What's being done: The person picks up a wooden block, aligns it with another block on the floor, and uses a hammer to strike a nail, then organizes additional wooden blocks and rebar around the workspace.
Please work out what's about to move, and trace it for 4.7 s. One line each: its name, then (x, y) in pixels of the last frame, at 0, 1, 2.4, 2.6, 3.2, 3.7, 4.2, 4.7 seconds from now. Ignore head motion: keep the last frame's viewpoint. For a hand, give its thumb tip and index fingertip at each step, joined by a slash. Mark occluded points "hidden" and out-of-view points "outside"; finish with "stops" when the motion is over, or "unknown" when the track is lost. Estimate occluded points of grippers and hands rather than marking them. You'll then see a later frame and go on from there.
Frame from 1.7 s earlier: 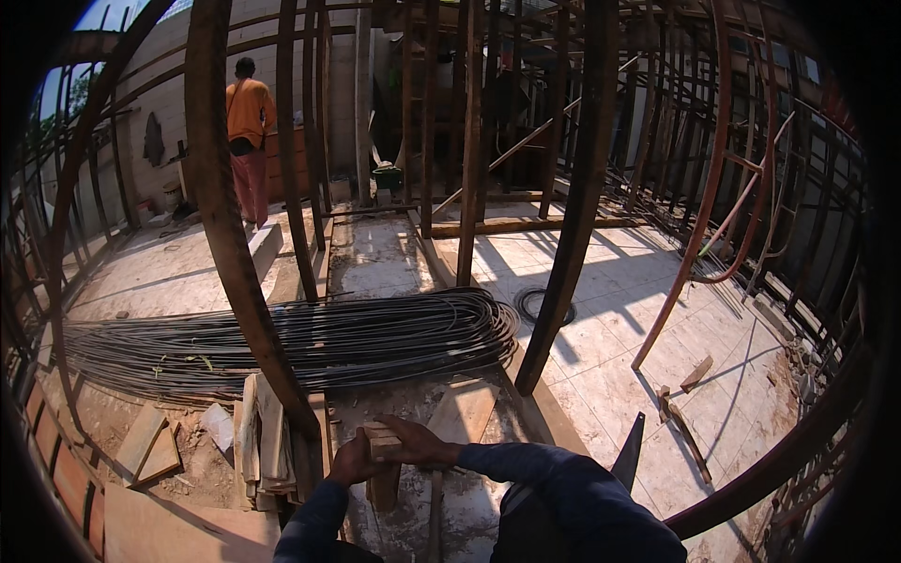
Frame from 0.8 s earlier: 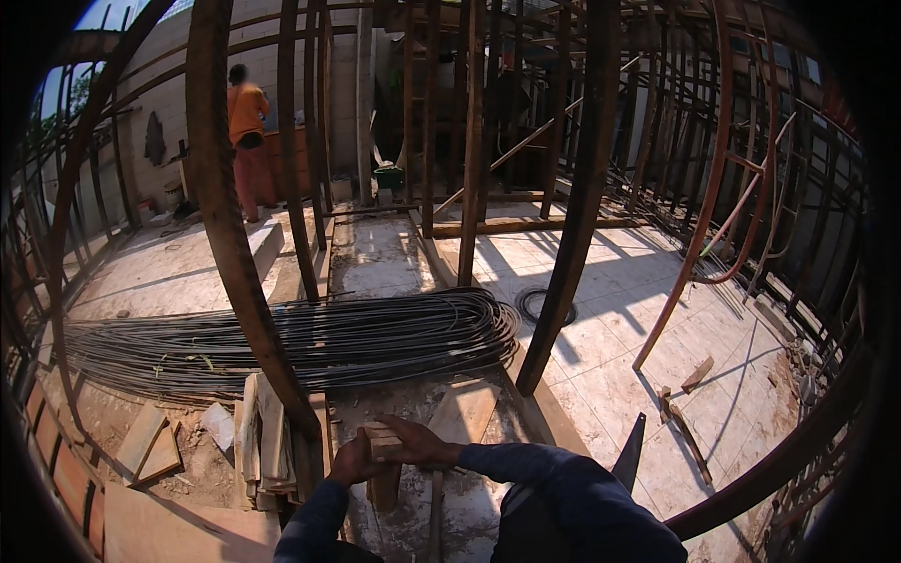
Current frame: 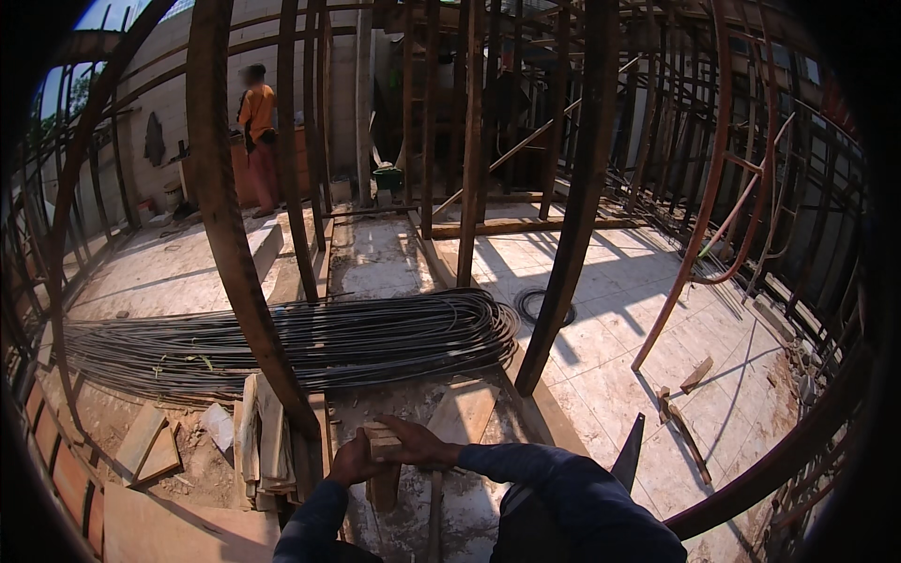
bundle of short wooden boards: (381, 462) (378, 462) (379, 463) (377, 464) (378, 464) (382, 462) (366, 458) (387, 493)
left hand: (390, 466)/(365, 431) (391, 464)/(363, 427) (398, 462)/(372, 430) (397, 462)/(371, 430) (398, 463)/(369, 430) (395, 463)/(371, 432) (363, 418)/(337, 404) (297, 415)/(287, 408)

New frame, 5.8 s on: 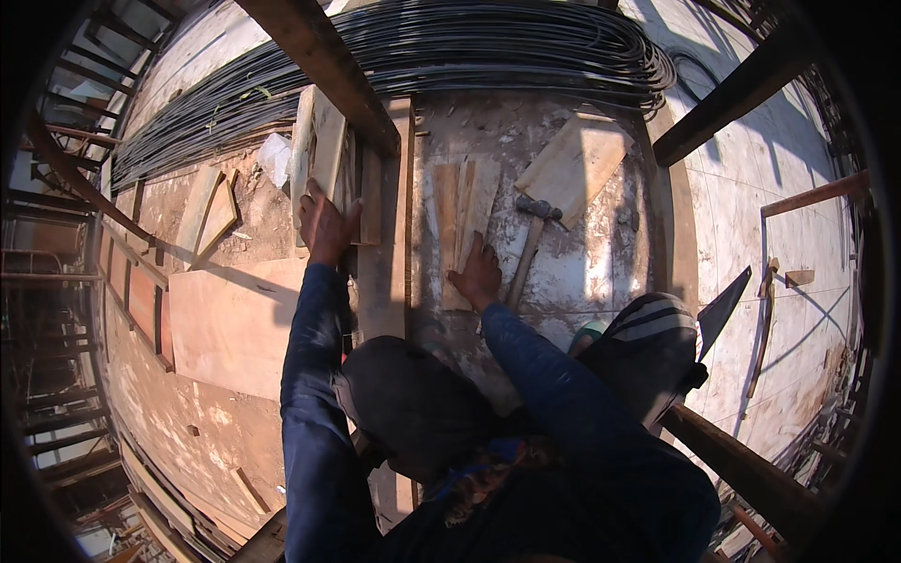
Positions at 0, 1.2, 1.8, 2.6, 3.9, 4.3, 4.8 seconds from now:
bundle of short wooden boards: (463, 229) (446, 291) stops
left hand: (359, 205)/(311, 180) (401, 162)/(367, 140) (401, 145)/(359, 122) unknown
right hand: (455, 273)/(481, 235) (567, 108)/(581, 91) (595, 177)/(607, 159) (591, 188)/(599, 171) stops

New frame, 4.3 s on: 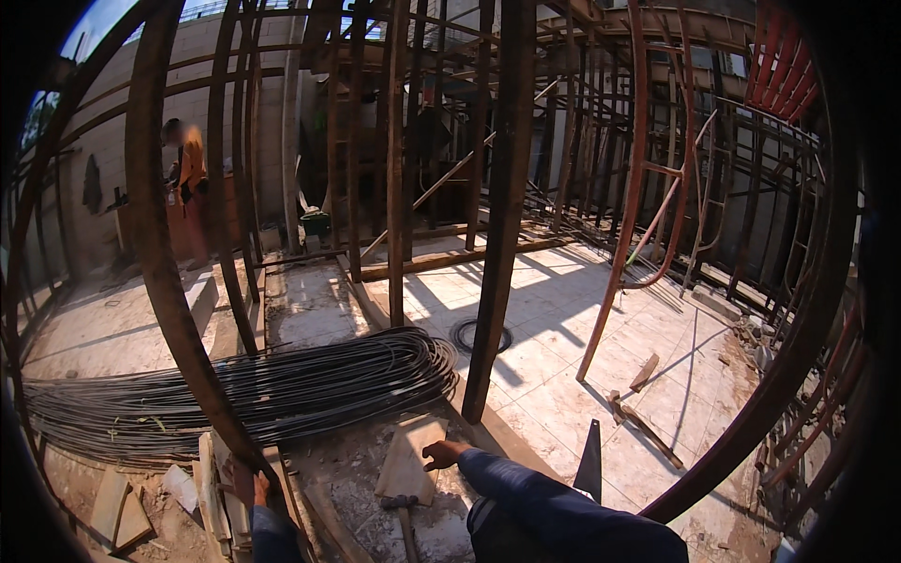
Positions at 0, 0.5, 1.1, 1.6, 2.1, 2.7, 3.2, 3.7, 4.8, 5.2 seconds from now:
rough wooden plank: (227, 481) (227, 481) (227, 481) (227, 481) (227, 481) (227, 481) (227, 481) (227, 481) (169, 428) (186, 406)

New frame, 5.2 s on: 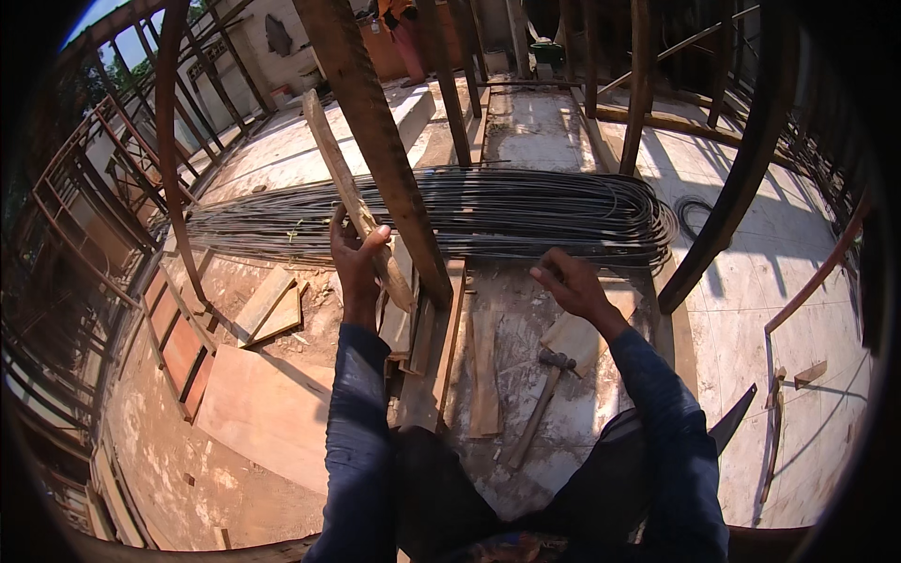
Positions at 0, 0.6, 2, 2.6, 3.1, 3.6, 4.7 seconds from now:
rough wooden plank: (358, 205) (495, 277) (534, 353) stops
left hand: (384, 230)/(357, 203) (516, 315)/(491, 277) (508, 377)/(522, 343) stops
right hand: (536, 275)/(547, 270) (507, 288)/(510, 297) (554, 362)/(541, 321) (552, 367)/(544, 339) stops

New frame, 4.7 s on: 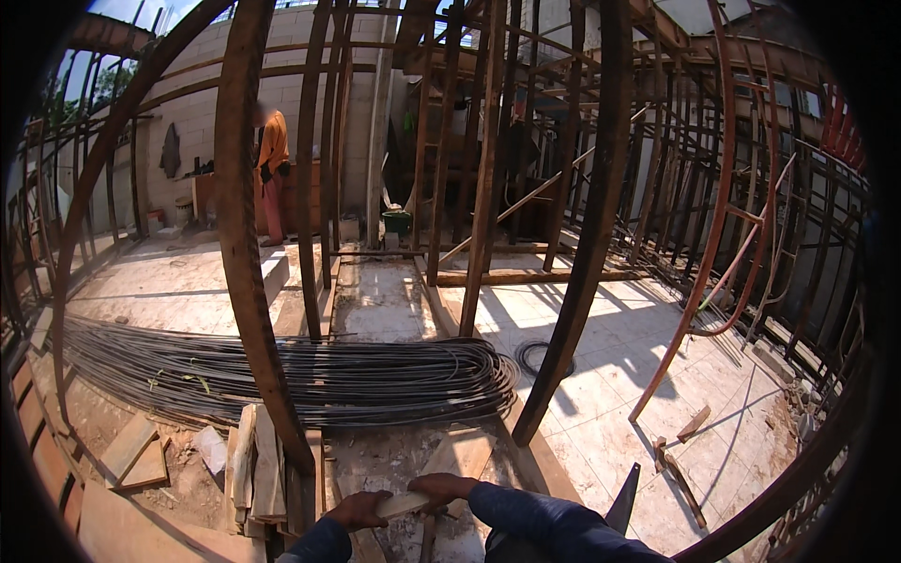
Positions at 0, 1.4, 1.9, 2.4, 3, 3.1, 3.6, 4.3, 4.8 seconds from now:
rough wooden plank: (403, 504) (401, 503) (401, 504) (399, 506) (402, 503) (400, 506) (403, 504) (411, 509) (422, 510)
right hand: (425, 514)/(412, 492) (426, 514)/(411, 493) (425, 514)/(411, 493) (424, 517)/(410, 493) (427, 515)/(412, 493) (426, 516)/(409, 494) (427, 515)/(411, 494) (464, 408)/(482, 364) (751, 233)/(768, 223)

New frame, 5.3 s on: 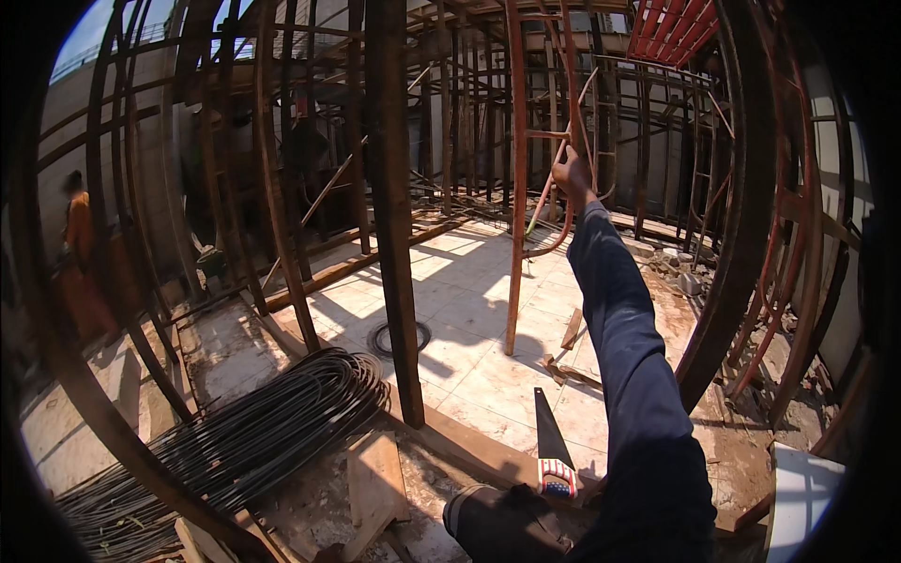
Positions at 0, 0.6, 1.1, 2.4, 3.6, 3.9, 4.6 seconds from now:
rough wooden plank: (369, 533) (367, 532) (366, 530) (369, 533) (343, 527) (328, 517) (315, 535)
left hand: outside/(351, 551) (367, 562)/(350, 544) outside/(343, 549) outside/(350, 549) (359, 558)/(330, 546) (346, 553)/(317, 548) (335, 562)/(310, 560)
right hand: (556, 168)/(571, 150) (360, 504)/(334, 480) (337, 486)/(319, 457) (541, 140)/(551, 135) (358, 520)/(365, 519) (365, 533)/(362, 525) outside

